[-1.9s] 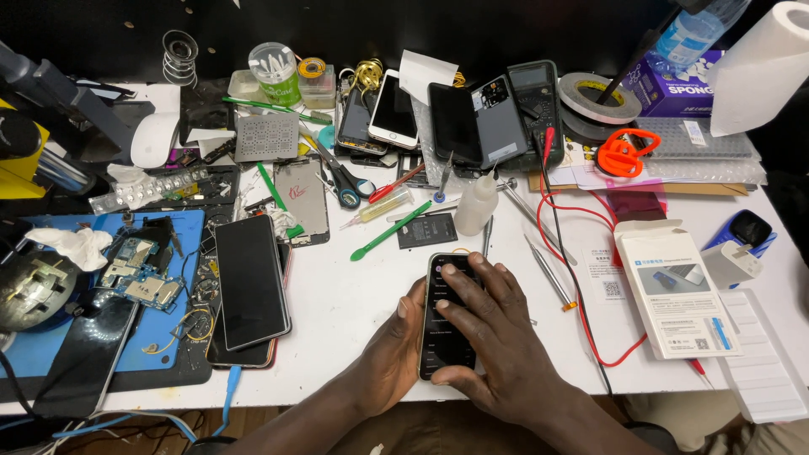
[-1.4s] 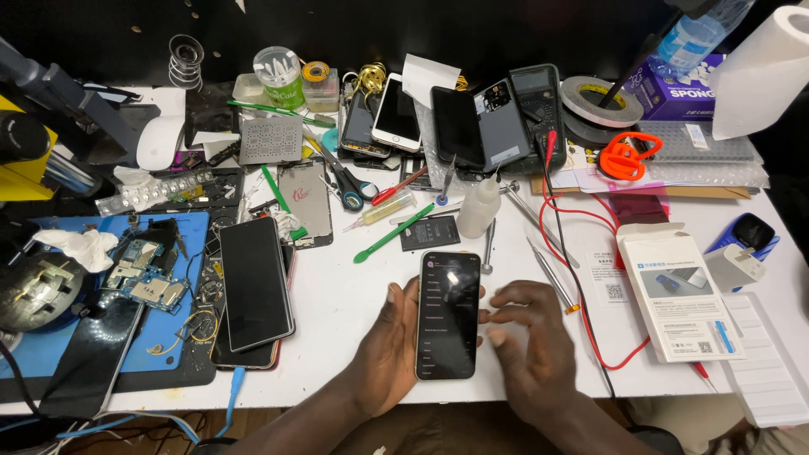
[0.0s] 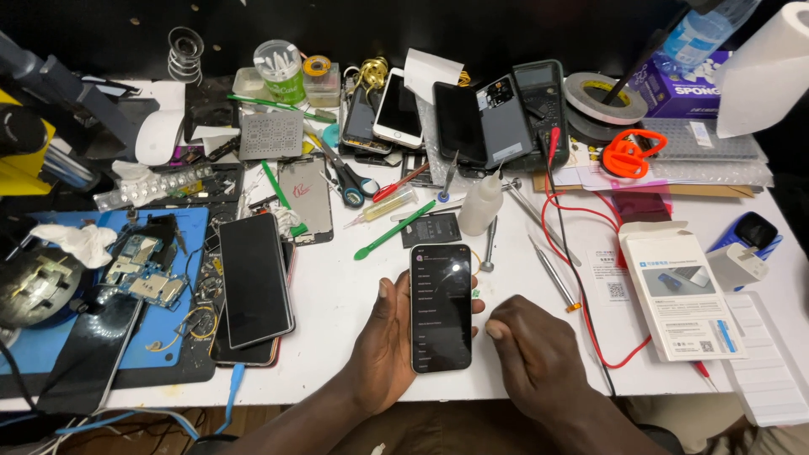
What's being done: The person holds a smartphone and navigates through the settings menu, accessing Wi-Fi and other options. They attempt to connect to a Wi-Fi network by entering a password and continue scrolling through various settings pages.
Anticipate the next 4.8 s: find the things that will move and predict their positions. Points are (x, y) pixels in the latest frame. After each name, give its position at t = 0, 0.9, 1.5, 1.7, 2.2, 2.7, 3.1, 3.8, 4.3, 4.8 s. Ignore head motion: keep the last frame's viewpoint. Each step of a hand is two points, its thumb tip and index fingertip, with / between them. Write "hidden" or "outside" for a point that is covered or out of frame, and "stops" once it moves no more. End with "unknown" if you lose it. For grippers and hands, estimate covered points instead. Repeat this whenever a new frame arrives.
left hand: (383, 279)/(454, 266) (392, 287)/(461, 265) (392, 288)/(461, 268) (401, 291)/(465, 260) (387, 281)/(457, 269) (386, 281)/(457, 268) (389, 280)/(459, 270) (399, 290)/(465, 272) (401, 292)/(466, 270) (408, 285)/(463, 271)
right hand: (497, 324)/(491, 338) (465, 356)/(488, 290) (468, 343)/(491, 290) (441, 386)/(449, 310) (506, 341)/(499, 350) (509, 303)/(538, 346) (488, 323)/(521, 357) (462, 369)/(464, 316) (450, 366)/(455, 319) (443, 372)/(446, 314)

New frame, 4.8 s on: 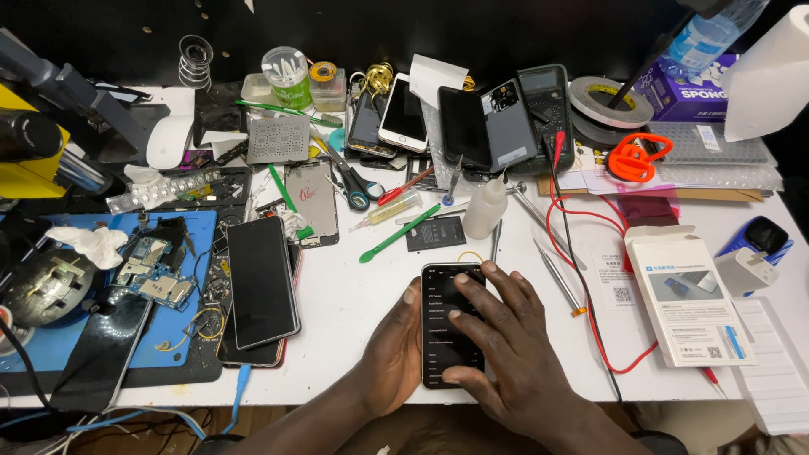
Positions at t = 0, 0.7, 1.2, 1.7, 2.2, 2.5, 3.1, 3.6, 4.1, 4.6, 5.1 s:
left hand: (413, 287)/(468, 273) (428, 292)/(454, 271) (432, 285)/(467, 269) (426, 281)/(461, 275) (420, 278)/(461, 273) (422, 279)/(463, 270) (425, 281)/(451, 290) (421, 280)/(470, 277) (426, 277)/(463, 285) (420, 281)/(471, 278) (423, 280)/(454, 287)
right hand: (448, 375)/(450, 317) (433, 384)/(439, 317) (427, 379)/(433, 317) (426, 379)/(430, 315) (437, 361)/(453, 322) (451, 355)/(462, 323) (465, 350)/(471, 324) (470, 348)/(473, 333) (473, 353)/(473, 338) (484, 344)/(483, 328) (481, 347)/(481, 330)

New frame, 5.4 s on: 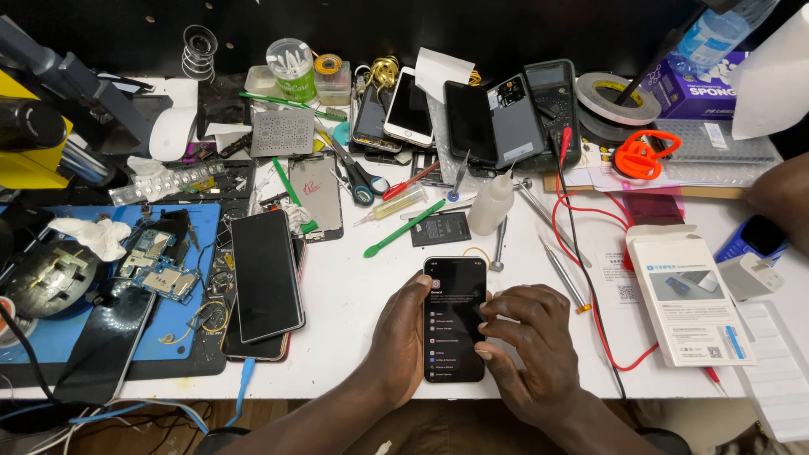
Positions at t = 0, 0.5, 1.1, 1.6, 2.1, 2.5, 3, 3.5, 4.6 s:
left hand: (429, 278)/(464, 281) (425, 270)/(472, 274) (434, 283)/(459, 266) (441, 284)/(471, 262) (438, 269)/(472, 280) (434, 267)/(468, 276) (432, 267)/(468, 277) (420, 264)/(467, 272) (420, 266)/(472, 266)
right hand: (483, 344)/(485, 330) (479, 361)/(476, 355) (455, 358)/(458, 316) (455, 350)/(464, 289) (478, 336)/(485, 309) (492, 329)/(481, 318) (489, 335)/(478, 322) (489, 333)/(473, 318) (499, 326)/(482, 315)

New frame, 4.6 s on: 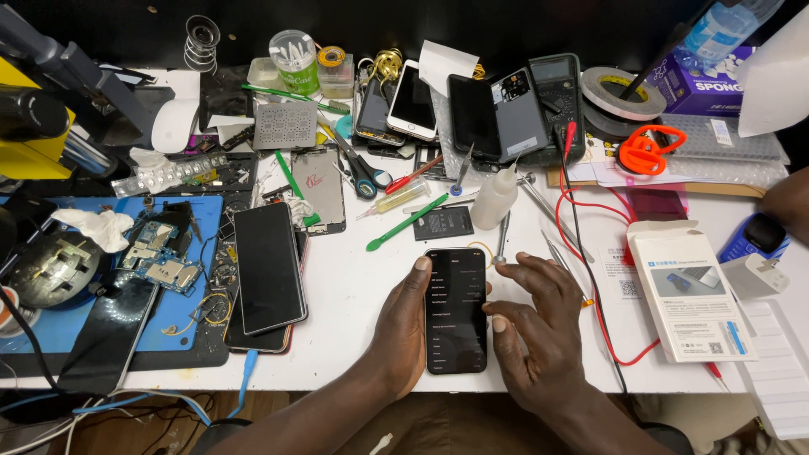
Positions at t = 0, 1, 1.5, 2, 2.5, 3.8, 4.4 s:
right hand: (502, 320)/(485, 309) (479, 354)/(458, 330) (494, 349)/(472, 326) (490, 349)/(465, 317) (501, 344)/(477, 325) (533, 310)/(512, 314) (507, 316)/(517, 294)

